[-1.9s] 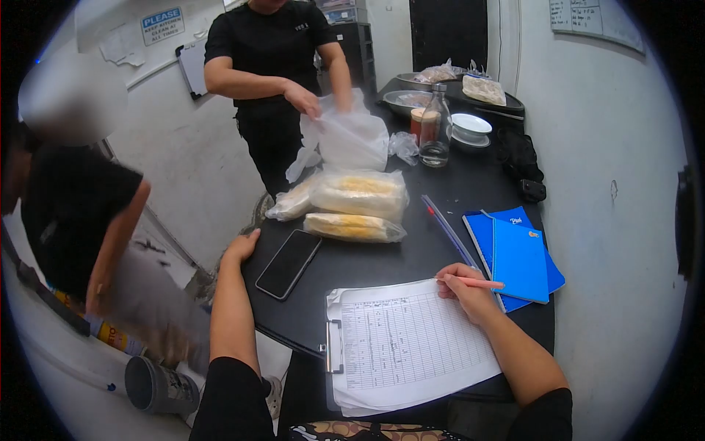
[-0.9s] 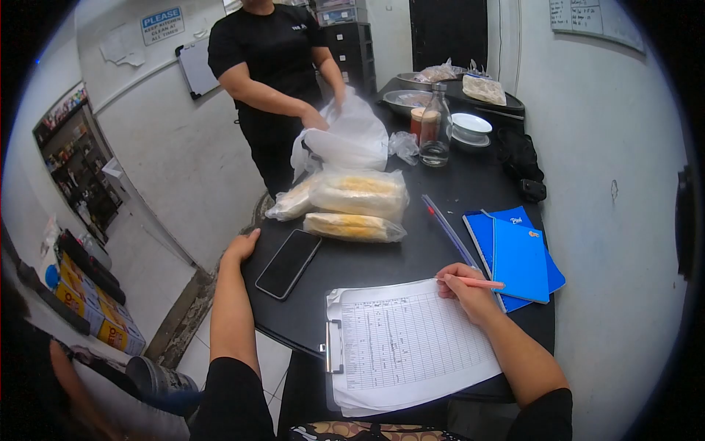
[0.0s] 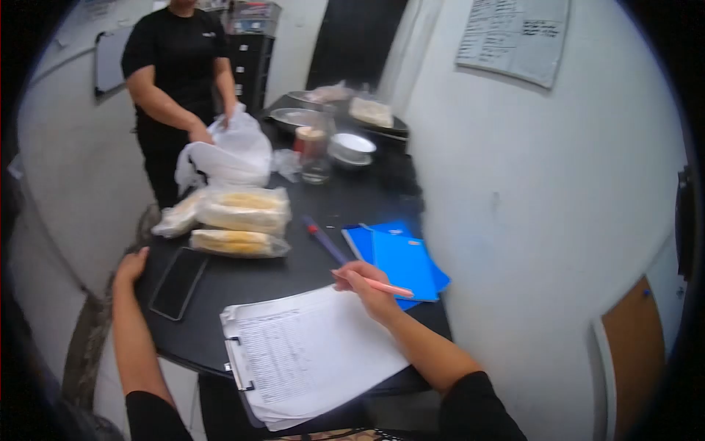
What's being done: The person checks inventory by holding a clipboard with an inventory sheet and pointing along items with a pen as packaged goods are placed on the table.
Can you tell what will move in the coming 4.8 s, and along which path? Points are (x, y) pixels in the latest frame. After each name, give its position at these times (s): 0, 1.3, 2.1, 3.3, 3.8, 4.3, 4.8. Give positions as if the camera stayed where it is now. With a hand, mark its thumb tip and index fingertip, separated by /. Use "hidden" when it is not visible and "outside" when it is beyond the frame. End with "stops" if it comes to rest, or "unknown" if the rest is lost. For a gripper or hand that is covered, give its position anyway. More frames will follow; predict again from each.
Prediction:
clipboard with inventory sheets: (313, 353) (313, 353) (313, 353) (304, 359) (303, 365) (305, 355) (304, 353)
pink pen: (377, 284) outside (353, 392) (307, 422) (357, 395) (294, 425) (290, 425)
left hand: (146, 246)/(137, 259) (148, 246)/(141, 256) (151, 378)/(158, 383) (261, 408)/(255, 386) (253, 406)/(246, 382) (255, 399)/(243, 373) (253, 395)/(243, 371)

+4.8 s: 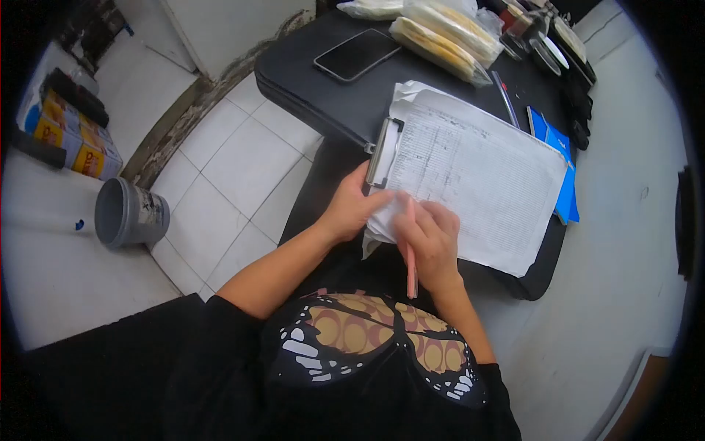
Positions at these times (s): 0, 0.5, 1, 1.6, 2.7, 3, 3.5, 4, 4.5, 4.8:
clipboard with inventory sheets: (468, 180) (470, 178) (478, 176) (500, 182) (530, 179) (524, 170) (516, 162) (498, 160) (490, 167) (483, 171)
pink pen: (411, 247) (410, 246) (409, 246) (418, 248) (427, 251) stops
right hand: (403, 234)/(400, 221) (404, 233)/(398, 221) (403, 233)/(400, 221) (414, 234)/(414, 222) (424, 235)/(425, 225) stops

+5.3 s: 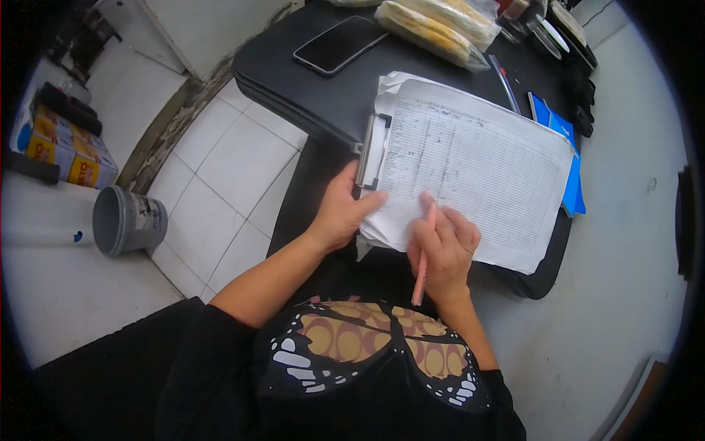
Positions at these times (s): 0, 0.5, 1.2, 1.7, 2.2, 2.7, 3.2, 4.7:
pink pen: (424, 254) (425, 253) (426, 254) (427, 251) (428, 253) (428, 250) (430, 252) (444, 254)
right hand: (418, 236)/(418, 226) (418, 236)/(418, 226) (421, 236)/(419, 227) (423, 236)/(423, 224) (424, 235)/(422, 225) (424, 232)/(422, 225) (425, 234)/(423, 226) (437, 234)/(440, 222)

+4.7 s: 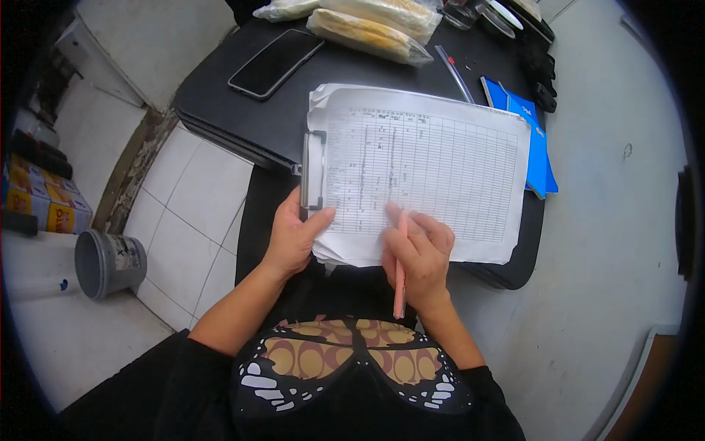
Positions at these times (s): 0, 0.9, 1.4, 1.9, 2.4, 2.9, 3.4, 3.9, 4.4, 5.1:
pink pen: (401, 265) (401, 264) (401, 263) (402, 262) (412, 257) (413, 252) (410, 250) (412, 247) (416, 251) (416, 255)
right hand: (392, 245)/(391, 233) (390, 246)/(390, 235) (390, 245)/(389, 235) (389, 245)/(390, 234) (399, 247)/(399, 228) (403, 256)/(405, 227) (403, 243)/(404, 228) (407, 239)/(406, 226) (409, 241)/(407, 227) (405, 253)/(406, 233)

